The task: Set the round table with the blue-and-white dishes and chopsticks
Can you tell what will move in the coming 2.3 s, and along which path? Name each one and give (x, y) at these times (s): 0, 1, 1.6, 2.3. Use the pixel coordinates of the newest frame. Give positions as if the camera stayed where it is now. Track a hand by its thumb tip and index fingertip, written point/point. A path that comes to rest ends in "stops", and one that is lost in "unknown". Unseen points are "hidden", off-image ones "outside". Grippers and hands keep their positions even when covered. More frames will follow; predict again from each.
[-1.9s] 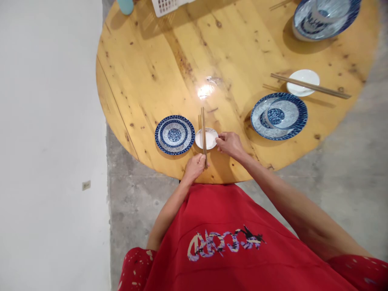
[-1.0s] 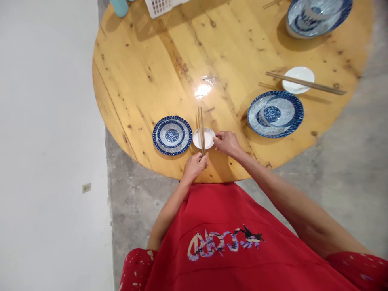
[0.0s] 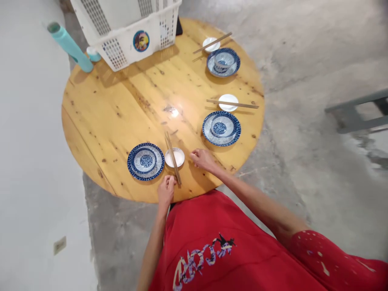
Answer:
left hand: (172, 176)/(175, 181) (142, 178)/(148, 182) stops
right hand: (192, 154)/(191, 158) (206, 170)/(204, 172) (183, 160)/(183, 164) (185, 163)/(184, 165)

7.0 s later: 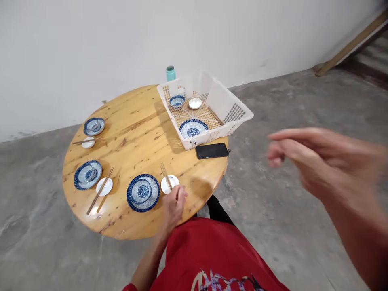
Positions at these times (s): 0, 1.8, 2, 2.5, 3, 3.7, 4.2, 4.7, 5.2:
blue-and-white patterned plate: (193, 131) (202, 137) (186, 216) outside outside (4, 267) outside outside (19, 160)
left hand: (181, 188)/(186, 191) (184, 153)/(185, 162) (170, 216)/(174, 226) outside outside outside/(17, 279) outside outside/(6, 195) (22, 160)/(28, 166)
right hand: (268, 134)/(259, 136) (215, 144)/(219, 145) (202, 194)/(211, 195) (155, 274)/(170, 269) (105, 252)/(119, 252) (49, 241)/(60, 244) (25, 229)/(32, 236) (27, 183)/(32, 189) (42, 167)/(45, 174)

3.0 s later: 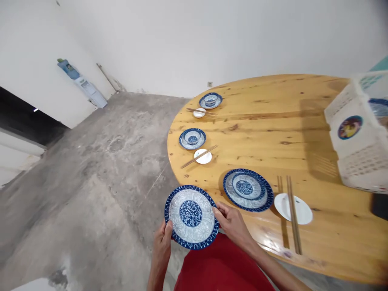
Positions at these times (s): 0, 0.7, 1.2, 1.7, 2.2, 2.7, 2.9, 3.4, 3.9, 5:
blue-and-white patterned plate: (191, 215) (144, 160) (134, 137) (146, 110) (161, 99) (166, 79) (172, 75) (203, 66) (223, 63) (258, 56)
left hand: (172, 221)/(177, 228) (135, 163)/(138, 171) (132, 139)/(132, 146) (141, 112)/(142, 119) (159, 100)/(157, 106) (166, 82)/(164, 87) (173, 78)/(170, 83) (203, 67)/(200, 71) (227, 65)/(223, 67) (268, 62)/(267, 60)
right hand: (212, 208)/(221, 218) (162, 163)/(166, 170) (150, 146)/(151, 152) (156, 117)/(157, 122) (167, 111)/(166, 117) (171, 91)/(169, 96) (175, 87)/(174, 92) (203, 79)/(199, 84) (216, 77)/(211, 81) (244, 72)/(240, 75)

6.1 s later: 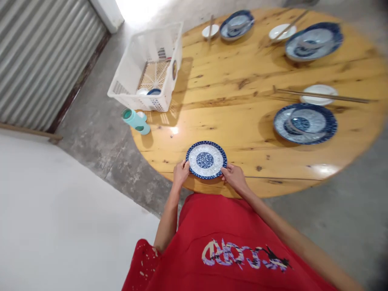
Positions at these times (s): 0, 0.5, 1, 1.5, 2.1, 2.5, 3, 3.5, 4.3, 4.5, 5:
blue-and-white patterned plate: (206, 160) (204, 156) (204, 156) (201, 154) (201, 151) (199, 150) (198, 150) (198, 151) (198, 152) (198, 152) (195, 149)
right hand: (220, 169)/(218, 172) (220, 164)/(217, 165) (220, 167)/(216, 169) (216, 165)/(214, 167) (215, 161)/(211, 164) (214, 161)/(210, 164) (213, 161)/(210, 163) (224, 165)/(223, 172) (210, 163)/(210, 165) (209, 162)/(209, 165) (208, 159)/(207, 163)

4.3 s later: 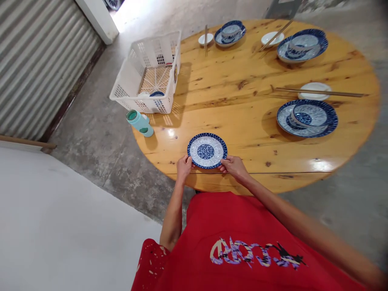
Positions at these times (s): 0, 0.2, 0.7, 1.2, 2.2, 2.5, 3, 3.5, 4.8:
blue-and-white patterned plate: (206, 151) (205, 151) (203, 148) (202, 147) (204, 147) (204, 147) (207, 147) (206, 149) (227, 147)
left hand: (191, 157)/(191, 163) (190, 156)/(190, 162) (188, 154)/(189, 159) (189, 155)/(190, 160) (193, 156)/(195, 159) (194, 156)/(194, 159) (194, 157)/(196, 159) (195, 157)/(196, 159) (263, 166)/(258, 163)
right hand: (219, 161)/(219, 163) (218, 160)/(218, 163) (217, 158)/(217, 162) (227, 169)/(228, 174) (225, 176)/(223, 177) (222, 173)/(223, 176) (222, 174)/(223, 176) (222, 173)/(223, 176) (315, 181)/(312, 187)

